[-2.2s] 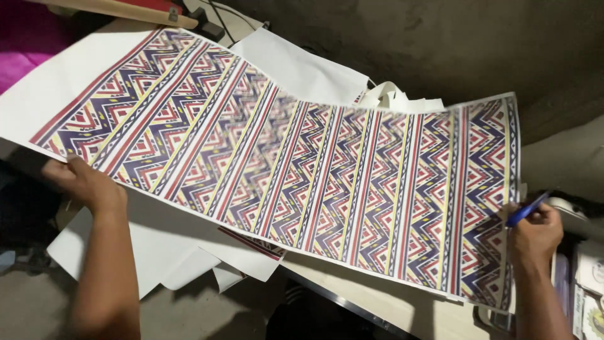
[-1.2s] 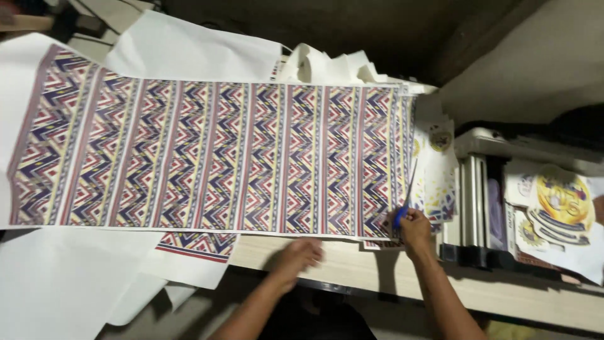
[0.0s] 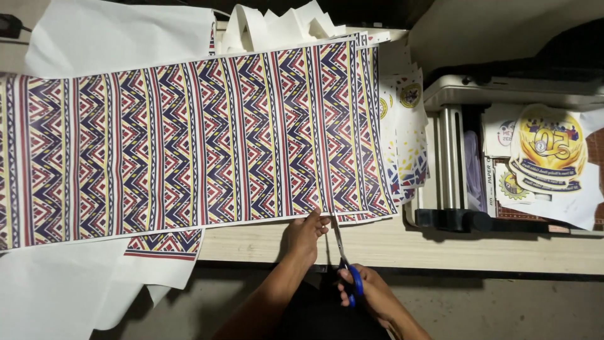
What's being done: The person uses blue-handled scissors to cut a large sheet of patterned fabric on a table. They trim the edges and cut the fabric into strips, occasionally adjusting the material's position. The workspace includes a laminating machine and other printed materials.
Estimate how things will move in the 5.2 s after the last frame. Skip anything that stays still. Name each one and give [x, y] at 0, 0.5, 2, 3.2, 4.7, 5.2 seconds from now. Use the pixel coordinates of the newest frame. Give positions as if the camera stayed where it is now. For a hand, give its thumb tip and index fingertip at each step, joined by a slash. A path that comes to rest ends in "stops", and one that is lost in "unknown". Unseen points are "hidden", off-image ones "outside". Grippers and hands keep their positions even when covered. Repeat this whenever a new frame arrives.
blue-handled scissors: [346, 264] [342, 255] [340, 236] [340, 216] [337, 183] [336, 171]
left hand: [318, 210]/[320, 212] [321, 208]/[322, 210] [322, 213]/[325, 222] [321, 218]/[324, 222] [322, 221]/[324, 225] [324, 223]/[324, 224]
right hand: [344, 272]/[342, 278] [336, 262]/[334, 266] [333, 237]/[332, 246] [332, 217]/[328, 223] [328, 186]/[329, 193] [328, 174]/[328, 183]

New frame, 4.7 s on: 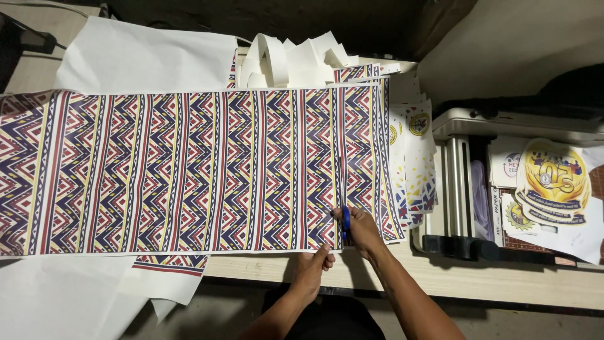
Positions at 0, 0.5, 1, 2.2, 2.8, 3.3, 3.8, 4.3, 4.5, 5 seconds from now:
blue-handled scissors: [344, 208] [344, 196] [347, 199] [348, 184] [350, 171] [351, 160] [351, 155] [352, 146] [350, 170] [374, 177]
left hand: [329, 245]/[330, 249] [330, 247]/[330, 247] [349, 268]/[351, 241] [330, 260]/[338, 258] [329, 265]/[333, 265] [330, 264]/[337, 263] [329, 264]/[335, 266] [335, 267]/[332, 266] [328, 265]/[341, 261] [308, 250]/[322, 238]
right hand: [335, 210]/[337, 217] [336, 199]/[336, 207] [337, 199]/[340, 208] [338, 187]/[341, 196] [340, 173]/[342, 181] [340, 164]/[342, 174] [341, 157]/[344, 164] [343, 146]/[343, 153] [340, 173]/[345, 176] [362, 187]/[368, 182]

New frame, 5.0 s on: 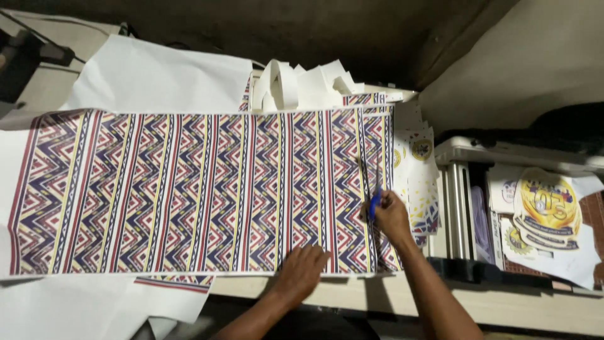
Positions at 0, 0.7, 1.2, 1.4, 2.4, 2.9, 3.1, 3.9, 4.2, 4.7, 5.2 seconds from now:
blue-handled scissors: [377, 195] outside [340, 331] [337, 326] [338, 305] [341, 283] [340, 281] [340, 257] [340, 241] [339, 224] [338, 231]
large zigzag-patterned sheet: [189, 194] [186, 194] [186, 198] [184, 198] [181, 199] [183, 203] [181, 203] [182, 201] stops
left hand: [313, 264]/[327, 253] [316, 279]/[323, 273] [318, 285]/[327, 277] [317, 284]/[328, 276] [320, 283]/[325, 277] [325, 285]/[328, 279] [323, 285]/[330, 277] [324, 284]/[327, 280] [328, 280]/[323, 280] [325, 282]/[320, 282] [320, 272]/[339, 263]
right hand: [366, 204]/[371, 199] outside [334, 332]/[332, 336] [331, 328]/[329, 332] [330, 306]/[330, 315] [335, 282]/[333, 292] [333, 283]/[333, 292] [332, 258]/[330, 264] [330, 243]/[330, 252] [330, 225]/[329, 234] [329, 235]/[328, 236]

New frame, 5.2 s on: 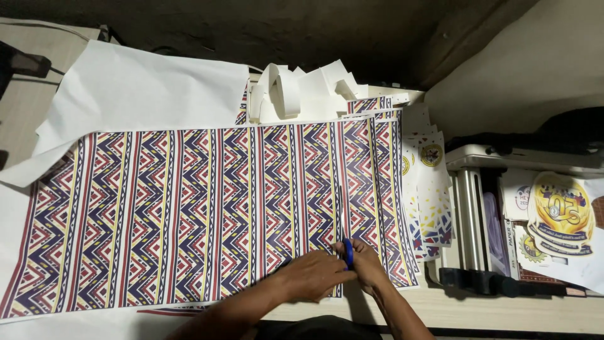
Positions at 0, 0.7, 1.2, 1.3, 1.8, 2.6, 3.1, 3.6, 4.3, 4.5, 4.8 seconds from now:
blue-handled scissors: [347, 240] [351, 224] [350, 212] [350, 206] [349, 192] [347, 176] [346, 173] [357, 176] [367, 207] [381, 230] outside
large zigzag-patterned sheet: [187, 215] [190, 214] [188, 213] [187, 214] [183, 213] [178, 214] [178, 215] [180, 219] [189, 221] [182, 218] [174, 222]
left hand: [334, 286]/[352, 276] [342, 279]/[346, 282] [344, 280]/[348, 283] [345, 283]/[343, 286] [342, 287]/[345, 289] [344, 289]/[335, 290] [340, 287]/[337, 290] [342, 284]/[346, 284] [315, 298]/[321, 278] [295, 289]/[309, 278] [299, 290]/[312, 282]
right hand: [339, 245]/[336, 246] [342, 226]/[341, 234] [341, 213]/[342, 221] [341, 207]/[341, 216] [340, 193]/[339, 200] [338, 178]/[340, 184] [338, 175]/[341, 181] [349, 177]/[349, 186] [358, 219]/[363, 215] [368, 243]/[380, 240] outside

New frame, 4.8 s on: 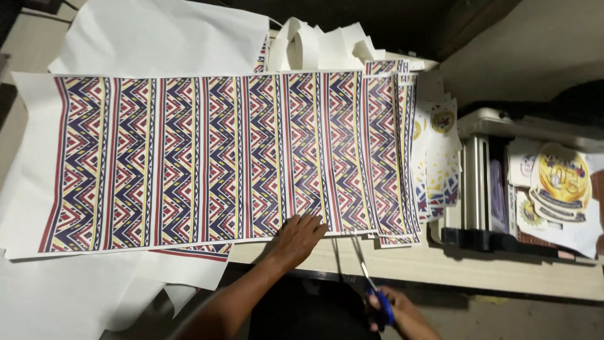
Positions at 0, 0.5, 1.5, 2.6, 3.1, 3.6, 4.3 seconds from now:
blue-handled scissors: [374, 288] [343, 274] [342, 270] [344, 252] [343, 230] [344, 216] [341, 203]
left hand: [310, 232]/[322, 226] [309, 233]/[328, 226] [314, 231]/[328, 227] [322, 234]/[328, 226] stops
right hand: [372, 299]/[369, 302] [338, 276]/[336, 283] [337, 271]/[335, 280] [337, 254]/[337, 259] [334, 233]/[335, 241] [337, 216]/[334, 225] [332, 204]/[331, 210]

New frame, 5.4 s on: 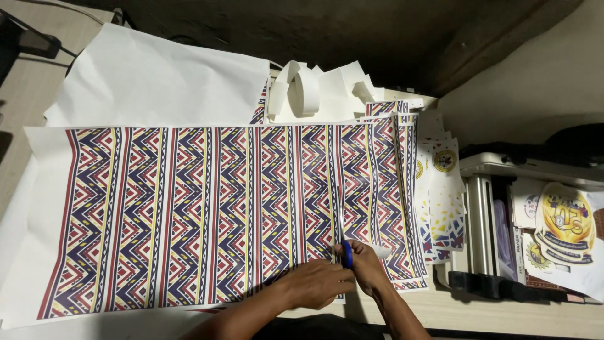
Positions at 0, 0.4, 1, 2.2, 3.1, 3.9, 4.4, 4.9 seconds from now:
blue-handled scissors: [345, 242] [346, 232] [346, 212] [347, 186] [343, 170] [342, 224] [372, 205] [367, 315]
large zigzag-patterned sheet: [193, 216] [189, 216] [190, 214] [185, 214] [183, 212] [186, 211] [214, 209] [211, 200]
left hand: [335, 294]/[350, 290] [340, 293]/[336, 292] [341, 300]/[338, 299] [339, 302]/[342, 300] [338, 305]/[336, 302] [331, 293]/[332, 289] [306, 295]/[309, 270] [302, 284]/[303, 284]
right hand: [338, 247]/[336, 248] [337, 232]/[337, 238] [337, 213]/[338, 222] [337, 189]/[339, 197] [336, 171]/[336, 179] [338, 236]/[341, 232] [363, 220]/[370, 216] [367, 328]/[366, 324]

